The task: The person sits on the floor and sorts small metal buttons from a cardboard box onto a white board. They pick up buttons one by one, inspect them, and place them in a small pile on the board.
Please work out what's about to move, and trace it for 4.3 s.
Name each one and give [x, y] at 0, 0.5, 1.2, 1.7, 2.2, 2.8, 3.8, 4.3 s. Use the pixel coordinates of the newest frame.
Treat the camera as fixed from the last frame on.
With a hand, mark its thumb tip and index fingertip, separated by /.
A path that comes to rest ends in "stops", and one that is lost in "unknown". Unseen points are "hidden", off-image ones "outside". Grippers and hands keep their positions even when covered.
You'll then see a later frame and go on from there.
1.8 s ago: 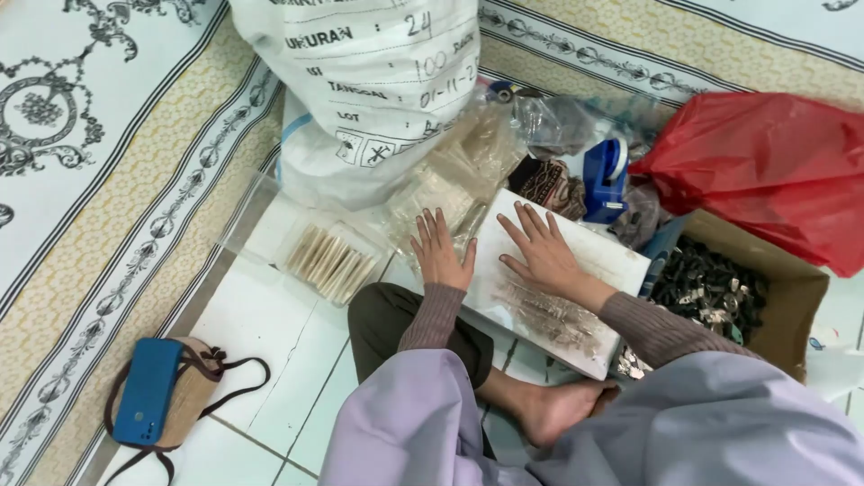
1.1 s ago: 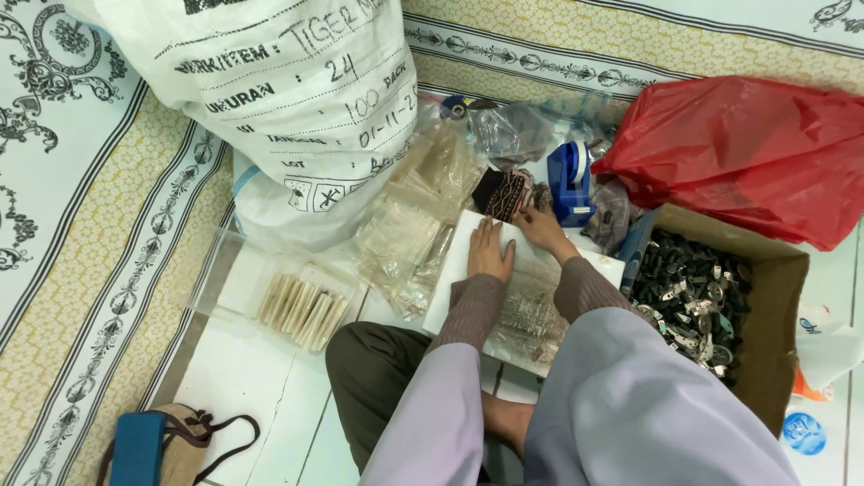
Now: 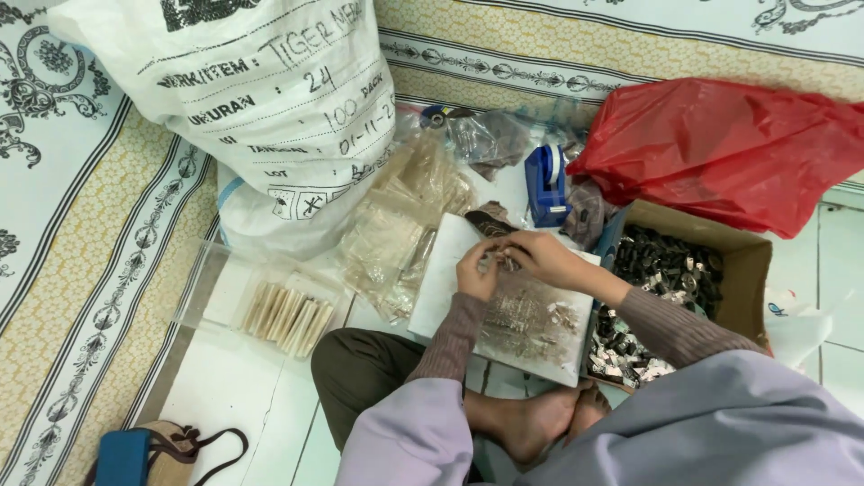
brown patterned cloth: [497, 232] [566, 313] [557, 302] [544, 320] [540, 317] [545, 319] [553, 331] [546, 350]
left hand: [495, 255]/[500, 240] [541, 279]/[548, 273] [535, 306]/[537, 301] [507, 308]/[497, 316] [516, 320]/[515, 320] [530, 322]/[529, 318] [521, 316]/[520, 316] [519, 321]/[523, 325]
right hand: [505, 251]/[501, 250] [565, 273]/[573, 293] [586, 296]/[580, 305] [567, 301]/[586, 309] [586, 277]/[577, 279] [541, 338]/[523, 320] [560, 309]/[539, 322] [551, 326]/[546, 347]

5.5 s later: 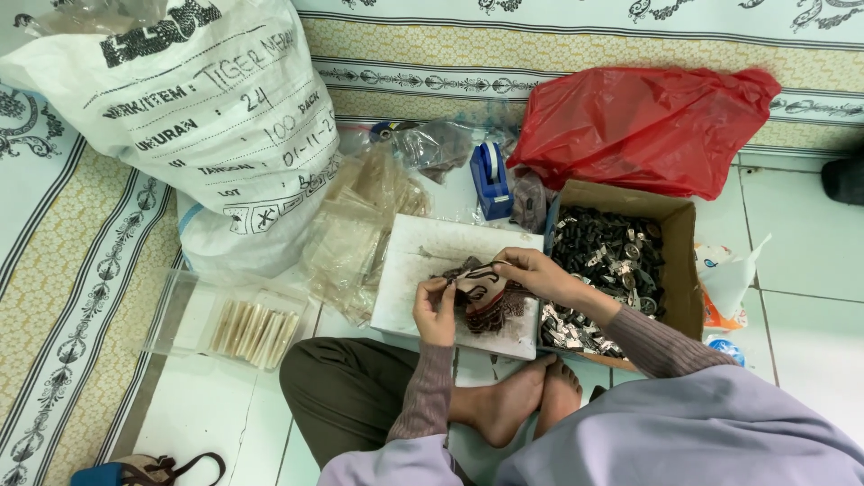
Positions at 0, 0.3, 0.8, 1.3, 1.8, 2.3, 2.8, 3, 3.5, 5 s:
brown patterned cloth: [485, 293] [488, 281] [505, 298] [500, 287] [463, 284] [471, 287] [482, 307] [485, 312] [485, 307] [492, 308]
left hand: [449, 282]/[447, 287] [460, 284]/[451, 283] [472, 288]/[478, 315] [470, 289]/[479, 303] [437, 289]/[444, 294] [473, 294]/[457, 278] [474, 295]/[463, 306] [472, 288]/[464, 296] [476, 293]/[457, 292] [478, 303]/[469, 288]
right hand: [496, 264]/[492, 277] [504, 253]/[501, 262] [497, 249]/[495, 278] [516, 248]/[502, 261] [573, 194]/[517, 214] [491, 275]/[473, 266] [489, 289]/[493, 290] [492, 288]/[492, 299] [493, 298]/[498, 295] [496, 288]/[488, 296]

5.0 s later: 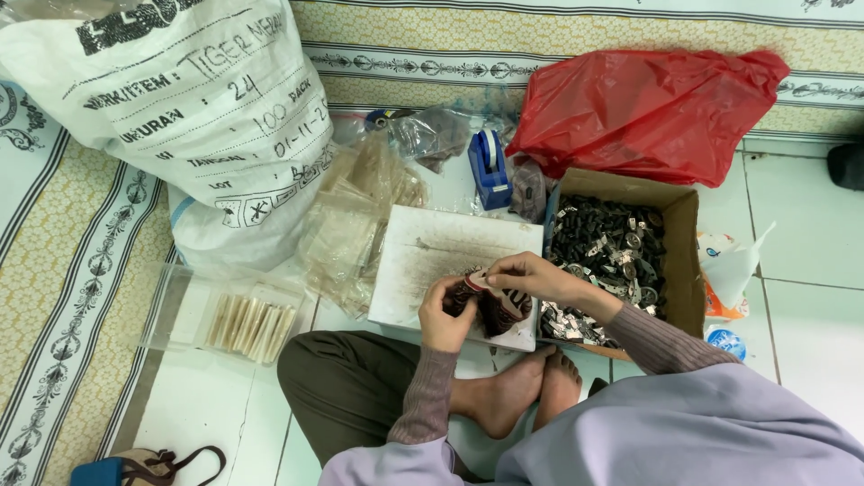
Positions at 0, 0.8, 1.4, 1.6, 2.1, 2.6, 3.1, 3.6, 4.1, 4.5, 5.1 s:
brown patterned cloth: [487, 301] [492, 298] [487, 292] [487, 306] [481, 289] [486, 296] [478, 269] [504, 256] [466, 237] [457, 172] [453, 187]
left hand: [473, 295]/[464, 280] [471, 289]/[474, 282] [465, 294]/[457, 292] [463, 288]/[463, 285] [463, 292]/[451, 294] [485, 294]/[482, 274] [466, 269]/[466, 259] [461, 253]/[442, 221] [444, 233]/[439, 228] [440, 187]/[435, 173] [460, 209]/[456, 186]
right hand: [491, 280]/[483, 289] [487, 288]/[483, 292] [492, 288]/[491, 279] [491, 277]/[489, 279] [501, 263]/[500, 252] [492, 279]/[487, 277] [488, 288]/[478, 248] [481, 234]/[474, 237] [480, 213]/[462, 213] [468, 174]/[464, 145] [475, 206]/[468, 193]

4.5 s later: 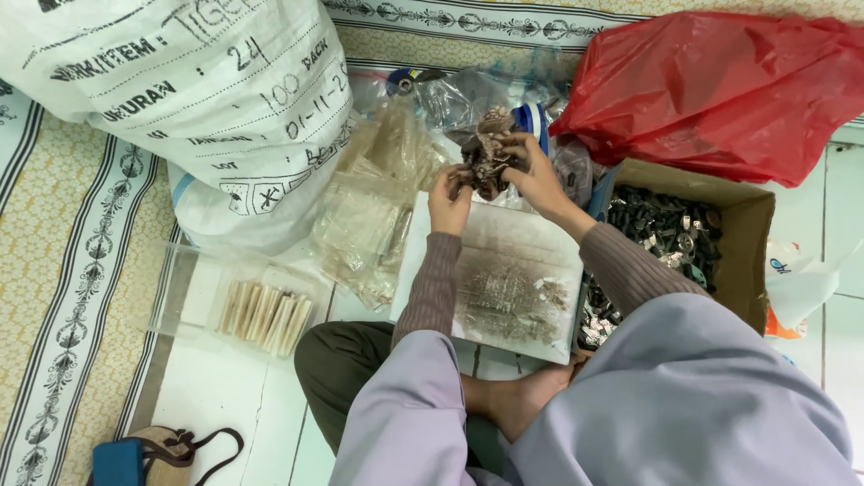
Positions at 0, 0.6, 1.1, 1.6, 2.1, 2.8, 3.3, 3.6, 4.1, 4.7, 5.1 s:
brown patterned cloth: [487, 155] [480, 170] [478, 177] stops
left hand: [470, 183]/[465, 165] [490, 206]/[487, 178] [591, 245]/[588, 218] [650, 339]/[637, 325] [630, 341]/[626, 309] [631, 354]/[623, 345] [630, 342]/[632, 297] [618, 346]/[624, 306] [615, 338]/[626, 308] [611, 332]/[620, 312] [615, 321]/[617, 316]
right hand: [507, 176]/[505, 139] [508, 205]/[500, 188] [599, 246]/[607, 221] [670, 329]/[677, 305] [661, 358]/[662, 333] [644, 349]/[636, 335] [674, 338]/[665, 307] [654, 342]/[652, 320] [674, 324]/[687, 286] [653, 339]/[653, 320] [691, 311]/[686, 305]

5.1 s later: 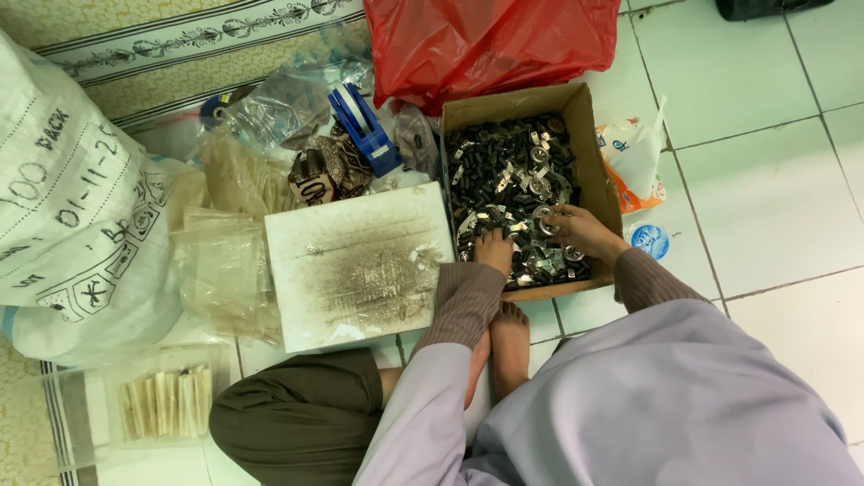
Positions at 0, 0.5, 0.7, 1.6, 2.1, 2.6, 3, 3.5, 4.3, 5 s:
round metal button: hidden hidden [513, 222] [485, 208] [403, 233] [406, 233] [405, 233] [397, 230] stops
left hand: [507, 250]/[508, 245] [509, 231]/[506, 228] [505, 224]/[501, 219] [478, 211]/[478, 208] [387, 248]/[390, 241] [403, 258]/[400, 244] [401, 255]/[400, 244] [428, 235]/[422, 218] [495, 226]/[494, 225] [502, 216]/[497, 212]
right hand: [544, 216]/[545, 212] [552, 216]/[554, 207] [538, 218]/[542, 207] [489, 209]/[485, 196] [402, 238]/[400, 241] [414, 245]/[401, 241] [423, 253]/[397, 237] [496, 205]/[499, 189] [526, 248]/[517, 226] [510, 220]/[510, 207]

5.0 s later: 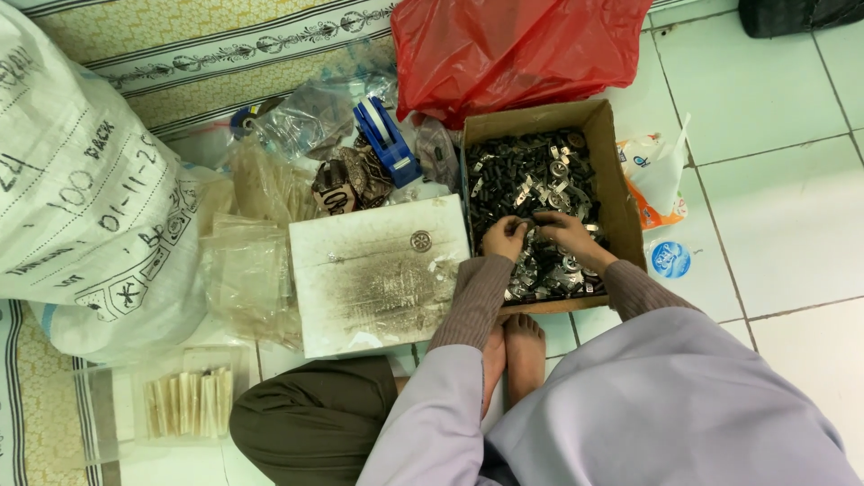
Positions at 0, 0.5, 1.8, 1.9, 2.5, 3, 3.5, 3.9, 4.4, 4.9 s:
round metal button: [528, 225] [535, 214] [531, 213] [530, 207] [476, 222] [420, 238] [423, 234] stops
left hand: [525, 225]/[519, 222] [525, 218]/[523, 213] [526, 216]/[528, 213] [527, 219]/[530, 213] [469, 234]/[462, 219] [405, 245]/[400, 235] [419, 252]/[410, 246] [420, 255]/[417, 238] [417, 253]/[411, 238] [526, 233]/[522, 210]
right hand: [533, 229]/[533, 216] [542, 214]/[539, 214] [538, 207]/[532, 206] [533, 202]/[530, 205] [480, 224]/[481, 224] [422, 254]/[412, 234] [431, 266]/[423, 248] [435, 267]/[423, 244] [487, 213]/[485, 192] [532, 256]/[522, 223]

